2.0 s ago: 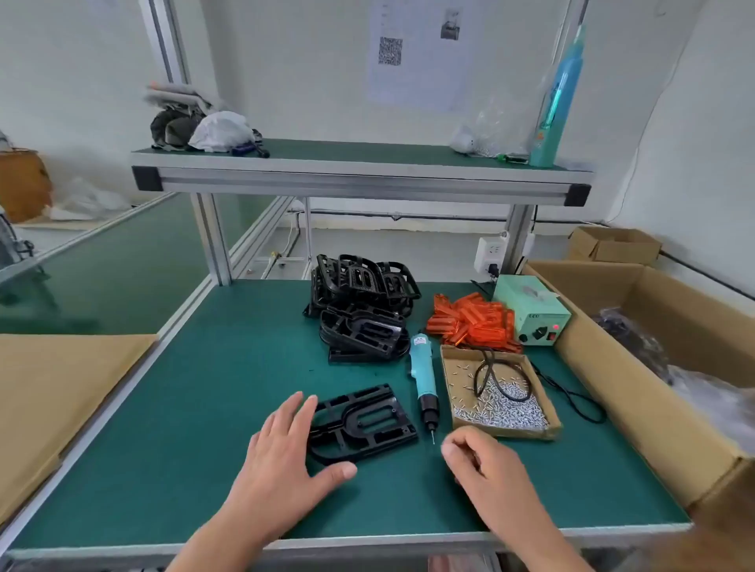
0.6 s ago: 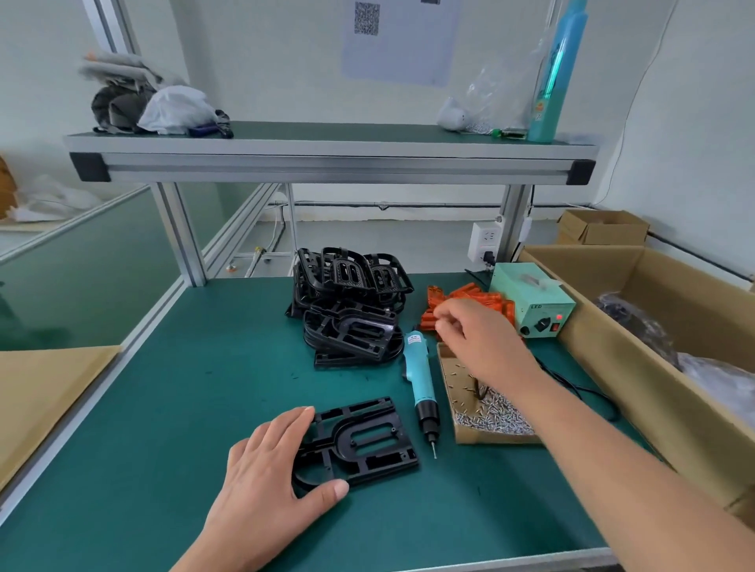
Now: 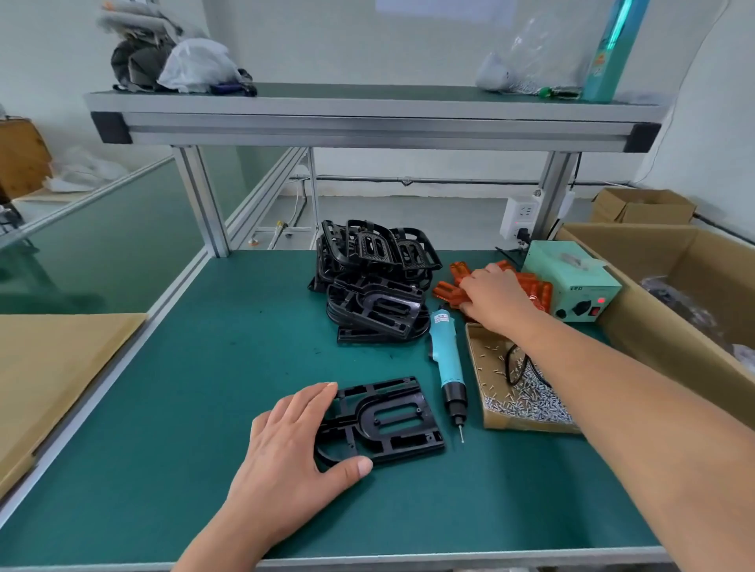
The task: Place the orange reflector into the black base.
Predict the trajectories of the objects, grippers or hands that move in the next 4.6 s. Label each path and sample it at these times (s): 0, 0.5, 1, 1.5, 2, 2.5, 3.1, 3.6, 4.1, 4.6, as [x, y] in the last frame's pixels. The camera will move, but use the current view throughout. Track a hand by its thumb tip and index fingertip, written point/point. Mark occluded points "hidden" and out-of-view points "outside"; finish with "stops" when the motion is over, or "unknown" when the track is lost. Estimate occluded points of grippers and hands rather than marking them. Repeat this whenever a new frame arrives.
orange reflector: hidden [460, 321] [397, 399] [393, 403] [392, 404] [422, 393] [385, 424] [380, 421] [372, 422] [382, 422]
left hand: [366, 459]/[334, 376] [367, 458]/[335, 379] [366, 458]/[334, 380] [365, 458]/[335, 382] [356, 459]/[333, 380] stops
right hand: [459, 298]/[466, 289] [467, 315]/[457, 301] [404, 371]/[405, 393] [413, 384]/[398, 394] [413, 386]/[399, 394] [413, 373]/[394, 367] [364, 417]/[351, 409] [389, 423]/[378, 407] [372, 427]/[365, 418] [385, 424]/[378, 414]

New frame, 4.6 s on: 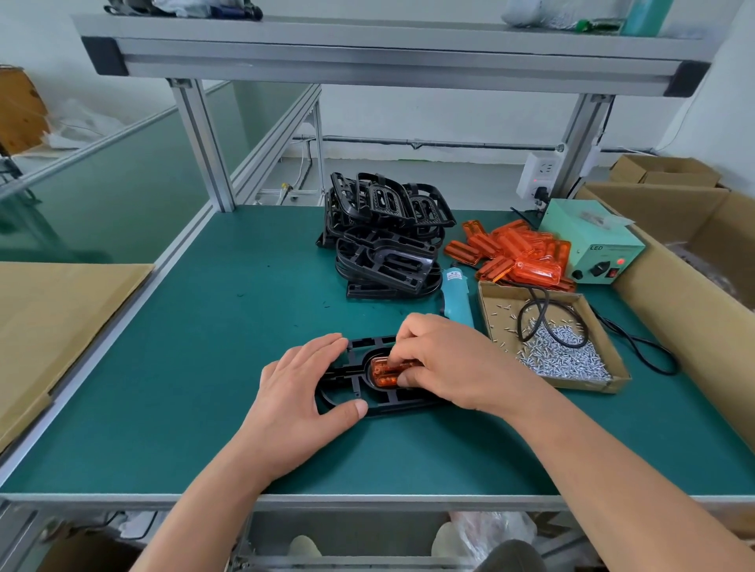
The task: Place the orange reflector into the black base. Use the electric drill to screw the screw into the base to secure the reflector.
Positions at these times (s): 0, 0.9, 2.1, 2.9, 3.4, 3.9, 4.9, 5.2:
orange reflector: [392, 373] [401, 380] [416, 379] stops
black plastic base: [380, 376] [384, 387] [399, 386] stops
teal electric screwdriver: [459, 310] [459, 310] [459, 310] [469, 299] [487, 288] [614, 277] [705, 268] [702, 267]
left hand: [364, 401]/[349, 334] [344, 386]/[349, 341] [401, 364]/[383, 344] [391, 366]/[386, 347] [393, 364]/[384, 347] [389, 362]/[385, 347] [556, 357]/[555, 342] [534, 363]/[542, 362]
right hand: [395, 375]/[388, 366] [423, 377]/[416, 350] [429, 375]/[430, 363] [435, 327]/[469, 322] [463, 307]/[473, 304] [583, 290]/[550, 283] [653, 265]/[670, 265] [649, 267]/[667, 265]

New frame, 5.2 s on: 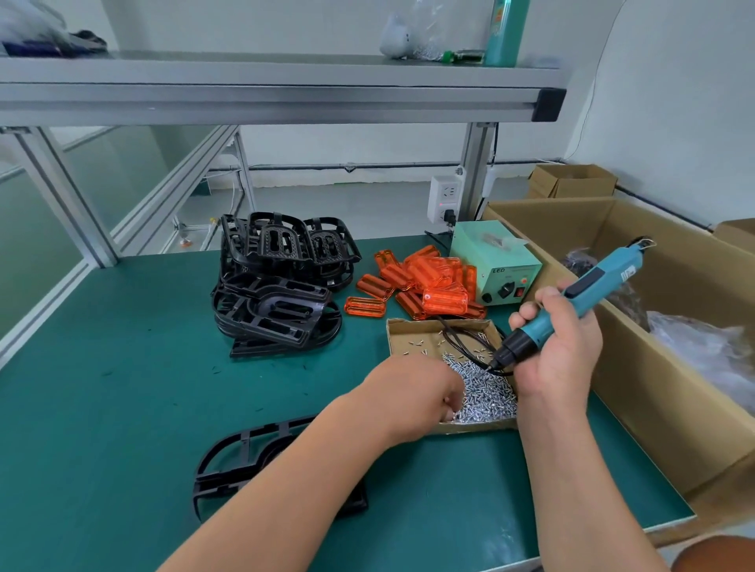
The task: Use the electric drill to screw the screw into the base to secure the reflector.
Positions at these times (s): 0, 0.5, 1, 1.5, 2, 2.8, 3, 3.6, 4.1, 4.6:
teal electric screwdriver: [570, 304] [564, 304] [561, 303] [469, 285] [424, 286] [415, 285] stops
small silver screw: hidden hidden [341, 345] [292, 380] [294, 369] [296, 353] [302, 358] [319, 372] stops
left hand: [445, 408]/[454, 404] [437, 386]/[461, 383] [348, 341]/[353, 332] [296, 373]/[307, 364] [303, 349]/[314, 353] [293, 361]/[304, 355] [293, 357]/[297, 363] [306, 374]/[320, 373] [313, 382]/[326, 376] [314, 384]/[325, 374]
right hand: [539, 293]/[555, 289] [533, 294]/[548, 287] [532, 294]/[544, 286] [430, 265]/[448, 271] [419, 253]/[411, 265] [414, 255]/[404, 265] [411, 256]/[398, 265] [429, 252]/[404, 265] [430, 255]/[403, 266] [422, 258]/[398, 269]

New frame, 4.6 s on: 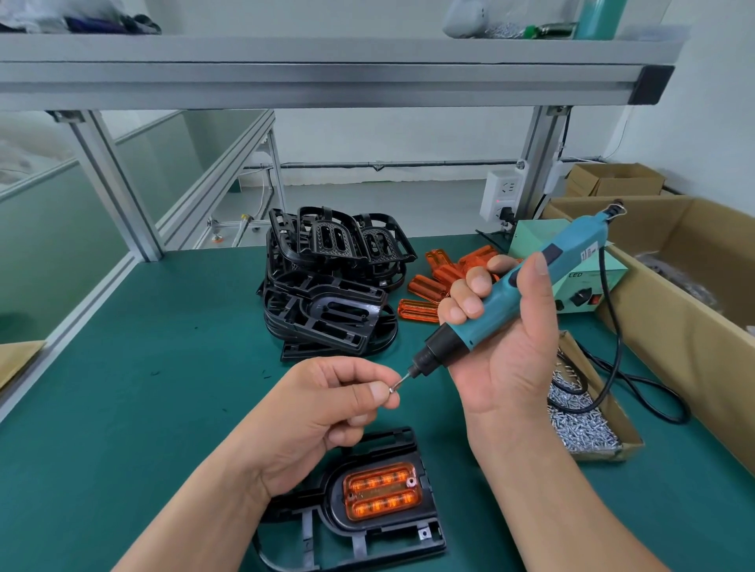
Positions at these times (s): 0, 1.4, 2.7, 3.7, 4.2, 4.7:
teal electric screwdriver: [512, 292] [489, 312] [458, 337] [437, 347] [455, 342] [449, 347]
small silver screw: [392, 390] [399, 402] [414, 479] [411, 482] [410, 484] hidden
left hand: [388, 400]/[395, 388] [398, 412]/[400, 385] [388, 468]/[369, 428] [390, 469]/[369, 432] stops
right hand: [524, 259]/[490, 271] [501, 262]/[468, 286] [431, 324]/[413, 328] [400, 364]/[387, 342] [421, 358]/[405, 350] [408, 371]/[395, 367]

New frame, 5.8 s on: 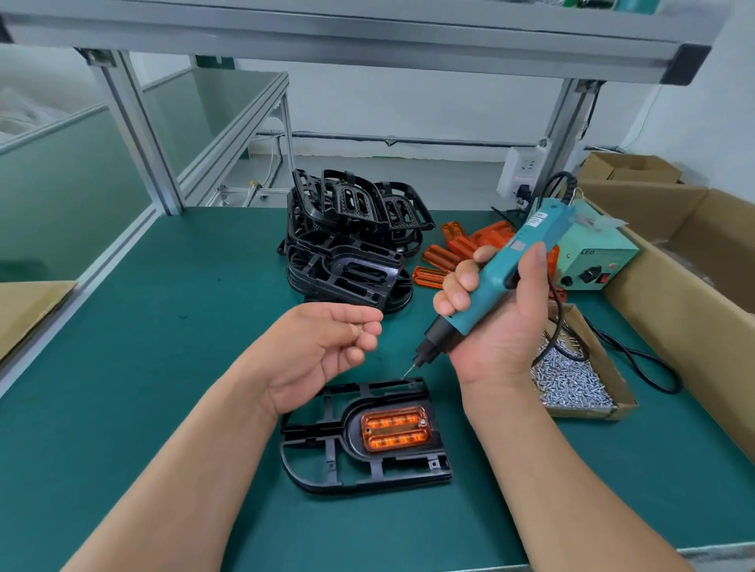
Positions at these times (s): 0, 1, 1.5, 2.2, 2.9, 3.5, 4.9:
teal electric screwdriver: [498, 280] [511, 265] [514, 262] [511, 263] [508, 261] [508, 266] [437, 292]
small silver screw: hidden hidden hidden [401, 346] [400, 351] [400, 350] [374, 420]
left hand: [358, 339]/[380, 323] [389, 341]/[410, 337] [391, 341]/[398, 340] [396, 355]/[398, 343] [398, 360]/[397, 346] [393, 358]/[395, 344] [382, 389]/[384, 388]
right hand: [526, 247]/[476, 263] [552, 231]/[499, 239] [554, 225]/[502, 237] [553, 227]/[501, 233] [548, 227]/[490, 239] [546, 235]/[499, 238] [444, 261]/[401, 282]

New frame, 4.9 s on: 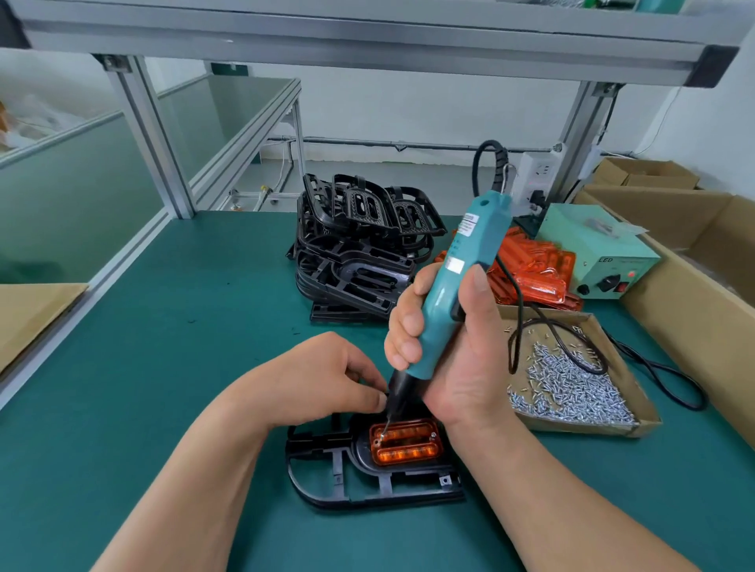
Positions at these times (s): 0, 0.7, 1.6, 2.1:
teal electric screwdriver: [451, 302] [411, 301] [374, 316] [402, 309]
left hand: [391, 400]/[393, 399] [372, 395]/[364, 393] [351, 372]/[359, 385] [378, 391]/[376, 395]
right hand: [458, 270]/[412, 290] [395, 303]/[357, 314] [369, 325]/[323, 330] [402, 312]/[344, 317]

